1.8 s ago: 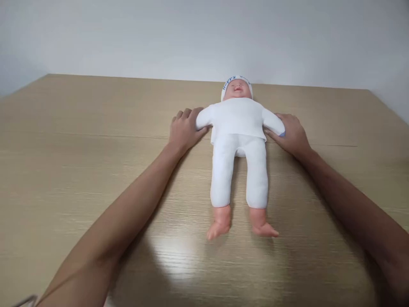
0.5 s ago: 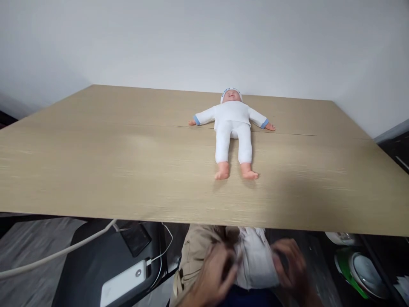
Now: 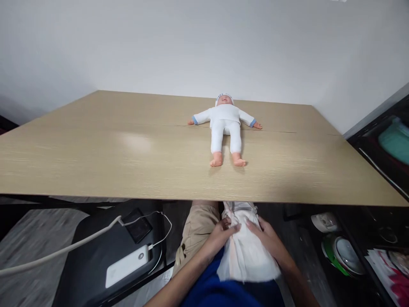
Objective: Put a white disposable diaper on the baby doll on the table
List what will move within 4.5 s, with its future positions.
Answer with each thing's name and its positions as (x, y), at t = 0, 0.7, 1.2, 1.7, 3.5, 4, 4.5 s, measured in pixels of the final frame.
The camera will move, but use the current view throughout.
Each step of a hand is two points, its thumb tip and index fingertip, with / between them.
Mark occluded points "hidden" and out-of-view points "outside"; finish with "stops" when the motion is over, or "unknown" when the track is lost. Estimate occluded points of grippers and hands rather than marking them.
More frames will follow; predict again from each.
baby doll in white outfit: (225, 121) (225, 121) (225, 121) (225, 121) (219, 106) (219, 112) (220, 117)
white disposable diaper: (245, 242) (229, 217) (229, 219) (225, 201) hidden (220, 141) (220, 141)
left hand: (243, 225)/(240, 226) (227, 217)/(217, 207) (227, 225)/(217, 210) (207, 161)/(222, 155) (229, 121)/(235, 110) (232, 133)/(236, 125) (206, 149)/(207, 145)
right hand: (247, 223)/(243, 219) (241, 215)/(243, 206) (218, 195)/(218, 176) (214, 193)/(215, 175) unknown

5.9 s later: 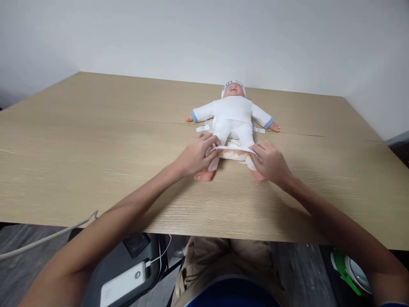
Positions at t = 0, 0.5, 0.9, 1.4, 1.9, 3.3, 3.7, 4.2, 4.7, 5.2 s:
white disposable diaper: (233, 152) (234, 121) (233, 133) (231, 145) (230, 148) (229, 146) (230, 143) (232, 148) (228, 147) (229, 146)
left hand: (220, 150)/(219, 150) (226, 102)/(217, 110) (225, 110)/(220, 121) (222, 114)/(221, 114) (254, 144)/(250, 136) (251, 146)/(252, 121) (208, 128)/(207, 126) (200, 145)/(192, 147) (205, 128)/(197, 140) (222, 121)/(216, 132)

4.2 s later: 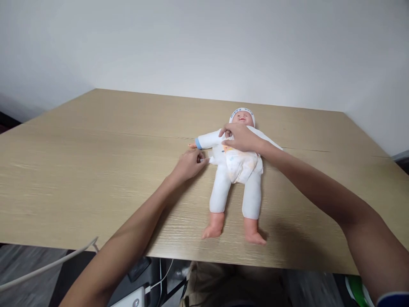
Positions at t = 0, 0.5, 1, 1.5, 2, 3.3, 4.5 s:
left hand: (208, 159)/(201, 161) (216, 145)/(207, 156) (232, 138)/(226, 149) (234, 144)/(231, 140) (230, 150)/(227, 149) (235, 179)/(228, 182) (239, 177)/(234, 177)
right hand: (224, 141)/(220, 137) (223, 148)/(223, 155) (232, 135)/(235, 148) (231, 144)/(238, 149) (236, 152)/(246, 155) (244, 191)/(244, 181) (247, 191)/(246, 181)

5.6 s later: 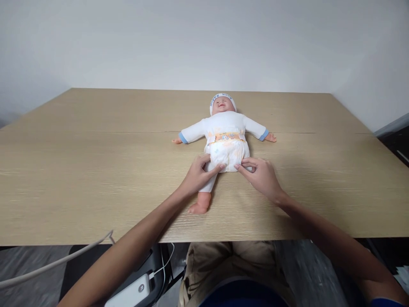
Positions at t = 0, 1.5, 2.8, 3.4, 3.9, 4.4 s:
baby doll in white outfit: (226, 143) (226, 143) (226, 143) (225, 144) (226, 143) (302, 278)
white disposable diaper: (227, 152) (228, 151) (226, 152) (227, 155) (227, 153) (341, 305)
left hand: (226, 166)/(220, 165) (215, 141)/(204, 143) (218, 136)/(210, 137) (197, 133)/(191, 130) (208, 135)/(201, 140) (232, 302)/(219, 270)
right hand: (234, 164)/(238, 168) (246, 141)/(253, 150) (233, 127)/(242, 141) (249, 132)/(250, 125) (241, 131)/(245, 131) (297, 200)/(282, 186)

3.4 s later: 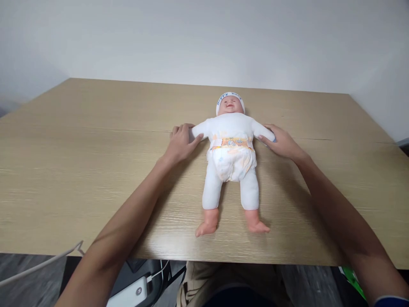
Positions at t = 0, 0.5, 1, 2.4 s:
baby doll in white outfit: (231, 148) (232, 146) outside outside
white disposable diaper: (232, 159) (233, 157) outside outside
left hand: (201, 135)/(194, 130) (213, 137)/(205, 141) outside/(222, 300) outside
right hand: (259, 136)/(260, 128) (250, 134)/(253, 134) (320, 231)/(299, 208) outside/(291, 306)

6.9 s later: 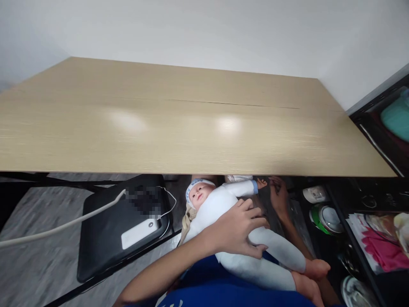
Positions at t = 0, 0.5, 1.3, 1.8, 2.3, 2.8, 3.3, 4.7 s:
baby doll in white outfit: (233, 229) (233, 232) (241, 233) (236, 174) (227, 161) (221, 118) (222, 100) (222, 96)
left hand: (266, 254)/(266, 231) (248, 237)/(251, 225) (192, 230)/(185, 216) (203, 156)/(198, 148) (199, 146)/(194, 138) (200, 111)/(194, 106) (203, 97)/(195, 92) (225, 205)/(223, 206)
right hand: (270, 180)/(269, 177) (236, 193)/(230, 187) (251, 182)/(241, 170) (258, 152)/(259, 147) (256, 148)/(257, 142) (244, 114)/(248, 111) (241, 96)/(244, 94) (259, 202)/(258, 197)

